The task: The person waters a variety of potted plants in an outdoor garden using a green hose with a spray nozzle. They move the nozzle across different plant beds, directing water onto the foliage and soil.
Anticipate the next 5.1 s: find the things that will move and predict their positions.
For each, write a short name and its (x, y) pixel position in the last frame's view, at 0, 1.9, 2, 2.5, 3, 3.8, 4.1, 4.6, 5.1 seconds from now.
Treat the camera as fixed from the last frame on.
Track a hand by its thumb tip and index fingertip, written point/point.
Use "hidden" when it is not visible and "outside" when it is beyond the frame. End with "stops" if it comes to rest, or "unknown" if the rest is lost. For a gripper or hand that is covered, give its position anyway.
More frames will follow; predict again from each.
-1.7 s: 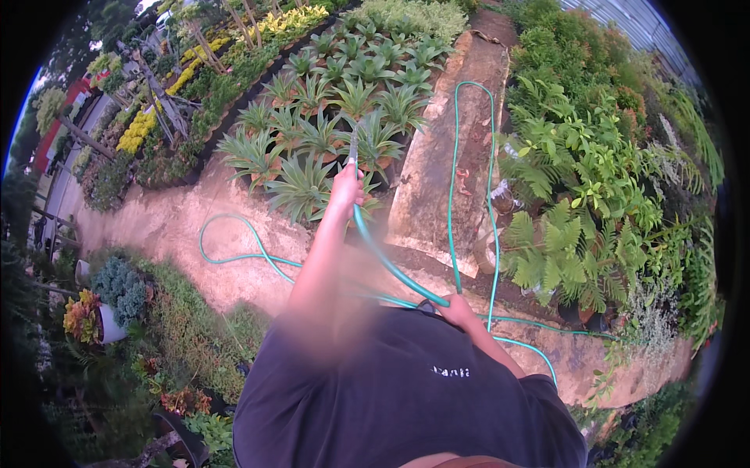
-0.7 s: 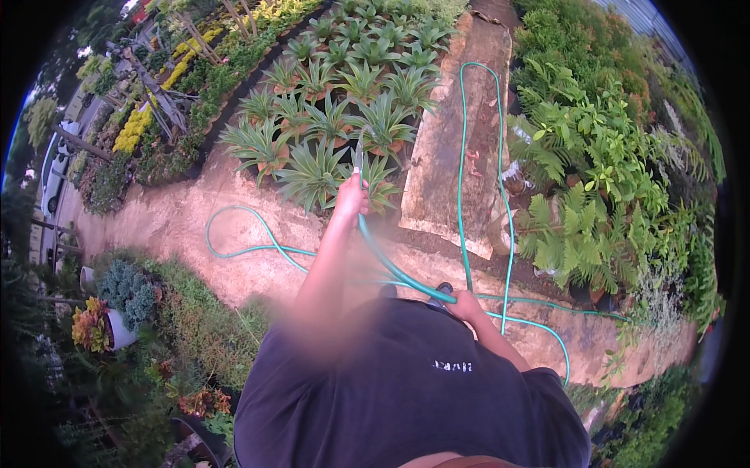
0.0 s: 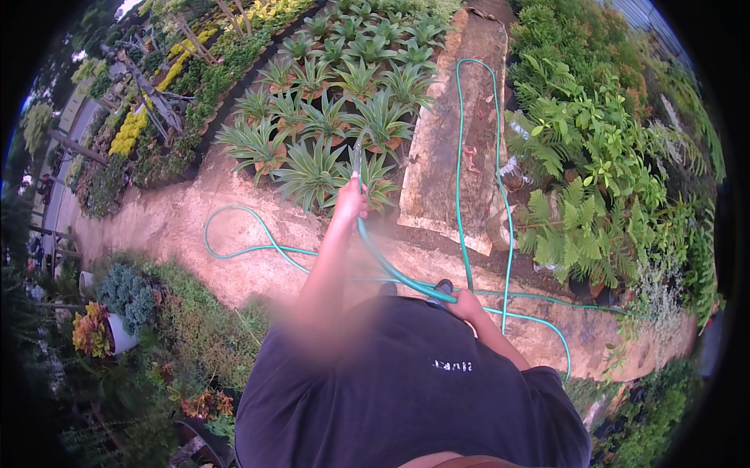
left hand: (353, 174)/(363, 189) (359, 181)/(368, 196) (362, 183)/(371, 198) (370, 169)/(378, 185) (370, 164)/(378, 180) (371, 165)/(380, 182) stops

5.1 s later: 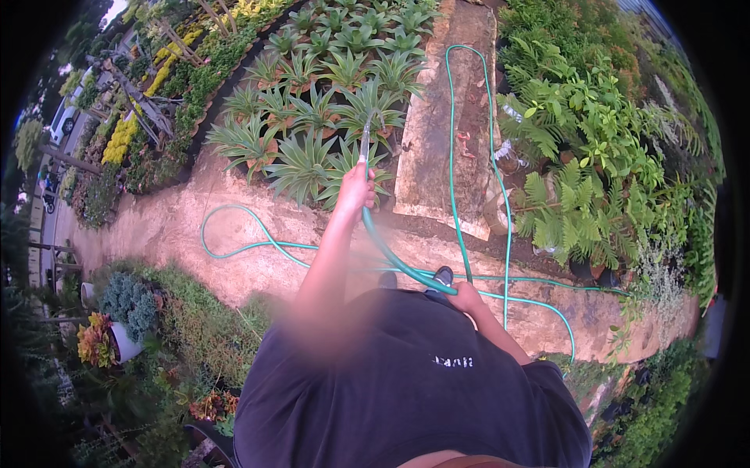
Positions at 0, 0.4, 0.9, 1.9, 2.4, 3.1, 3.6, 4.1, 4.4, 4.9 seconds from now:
green garden hose: (398, 263) (393, 272) (391, 303) (451, 311) (456, 311) (458, 311) (456, 312) (455, 314) stops
left hand: (362, 160)/(370, 175) (351, 177)/(360, 191) (334, 226)/(344, 238) (388, 251)/(400, 260) (396, 247)/(408, 257) (403, 245)/(413, 255) (398, 250)/(410, 259) (391, 256)/(405, 266) (395, 260)/(407, 269) (395, 267)/(408, 273)
right hand: (446, 294)/(450, 295) (445, 295)/(451, 296) (451, 301)/(459, 300) (499, 299)/(505, 297) (500, 300)/(504, 298) (499, 303)/(504, 299) (499, 304)/(503, 299) (498, 302)/(503, 299) (499, 305)/(504, 301) (500, 309)/(506, 302)

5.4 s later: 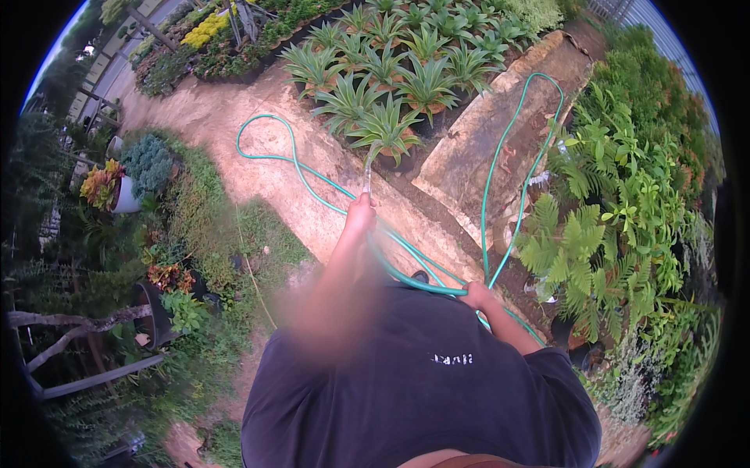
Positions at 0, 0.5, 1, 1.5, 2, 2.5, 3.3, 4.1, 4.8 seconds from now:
green garden hose: (403, 278) (404, 280) (402, 281) (405, 279) (403, 278) (392, 270) (308, 208) (301, 213) (301, 213)
left hand: (365, 190)/(373, 203) (366, 191)/(374, 204) (366, 194)/(373, 207) (370, 189)/(378, 201) (369, 185)/(376, 199) (354, 178)/(363, 193) (284, 122)/(287, 133) (281, 132)/(286, 144) (277, 131)/(282, 144)
right hand: (458, 298)/(464, 297) (458, 298)/(465, 298) (458, 297)/(465, 298) (457, 298)/(463, 297) (453, 295)/(462, 298) (445, 289)/(455, 291) (364, 242)/(375, 247) (353, 249)/(368, 257) (354, 247)/(368, 257)

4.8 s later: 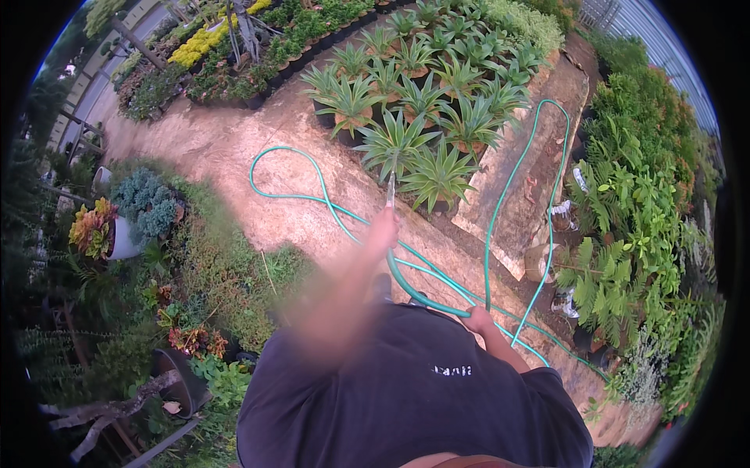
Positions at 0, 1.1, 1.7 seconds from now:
left hand: (388, 203)/(395, 219) (375, 203)/(385, 214) (372, 207)/(378, 218)

